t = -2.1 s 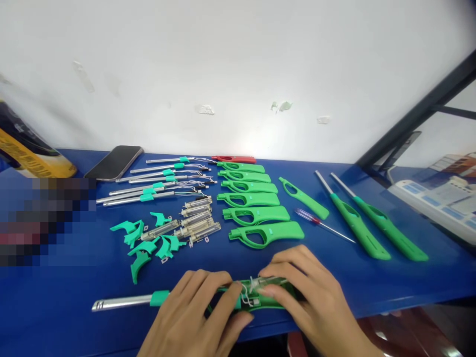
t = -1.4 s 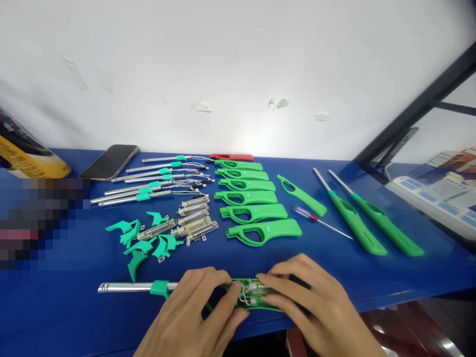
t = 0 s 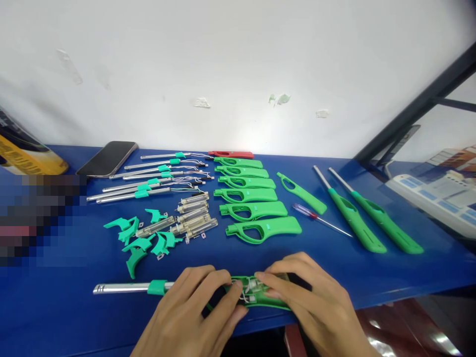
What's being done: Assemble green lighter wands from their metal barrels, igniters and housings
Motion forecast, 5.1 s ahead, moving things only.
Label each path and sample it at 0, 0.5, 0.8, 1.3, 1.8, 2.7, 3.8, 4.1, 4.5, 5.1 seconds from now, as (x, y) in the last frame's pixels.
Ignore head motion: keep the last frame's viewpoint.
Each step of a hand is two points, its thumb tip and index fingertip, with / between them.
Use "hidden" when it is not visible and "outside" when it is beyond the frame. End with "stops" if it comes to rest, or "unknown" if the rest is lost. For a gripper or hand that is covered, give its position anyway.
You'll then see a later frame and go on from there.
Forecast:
green lighter wand with metal barrel: (223, 291) (222, 291) (221, 292) (221, 292) (221, 294) (222, 297) (221, 302) (220, 303) stops
left hand: (227, 301)/(243, 290) (229, 300)/(242, 290) (229, 302)/(243, 289) (224, 307)/(243, 298) (233, 298)/(247, 277) (237, 287)/(246, 292) (229, 278)/(244, 284) (226, 280)/(244, 289) (233, 281)/(247, 289) (229, 287)/(246, 294)
right hand: (278, 284)/(255, 279) (274, 286)/(257, 282) (279, 286)/(254, 284) (275, 286)/(261, 287) (286, 292)/(266, 302) (282, 284)/(261, 296) (270, 274)/(262, 282) (272, 276)/(263, 284) (271, 276)/(264, 291) (271, 281)/(264, 293)

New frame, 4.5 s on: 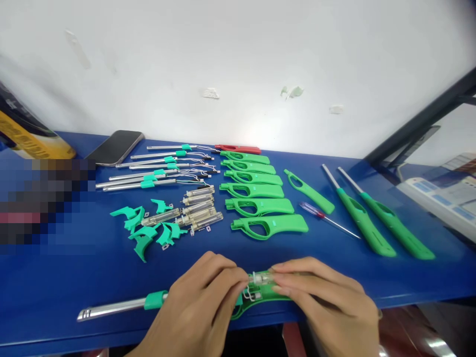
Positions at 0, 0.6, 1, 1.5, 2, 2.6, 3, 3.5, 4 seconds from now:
left hand: (238, 274)/(252, 284) (233, 281)/(250, 288) (234, 278)/(250, 284) (234, 278)/(249, 289) (233, 284)/(248, 291) (240, 288)/(252, 288) (234, 310)/(245, 289) (229, 315)/(243, 292) (226, 318)/(247, 304)
right hand: (277, 273)/(270, 286) (276, 277)/(269, 288) (278, 276)/(271, 285) (279, 282)/(273, 293) (277, 289)/(272, 299) (277, 278)/(272, 287) (273, 272)/(271, 281) (275, 283)/(270, 284) (276, 285)/(266, 284)

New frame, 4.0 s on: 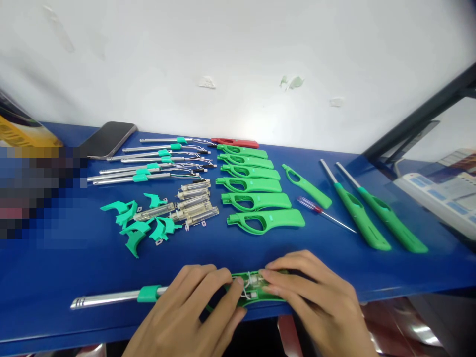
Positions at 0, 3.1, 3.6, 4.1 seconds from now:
green lighter wand with metal barrel: (223, 292) hidden (214, 283) (213, 282)
green housing cover half: (309, 187) hidden (250, 287) (246, 289)

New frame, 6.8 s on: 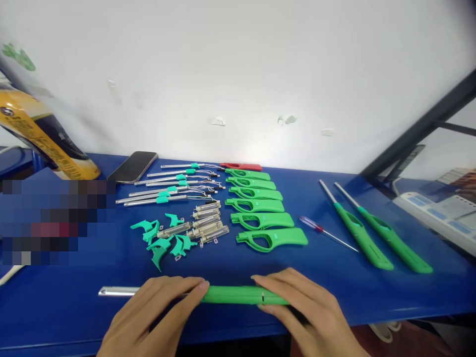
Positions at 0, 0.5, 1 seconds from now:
green lighter wand with metal barrel: (227, 295) (216, 291) (217, 290)
left hand: (177, 301)/(203, 289) (170, 302)/(198, 294) (195, 245)/(204, 248)
right hand: (267, 299)/(251, 275) (272, 300)/(249, 279) (356, 250)/(347, 239)

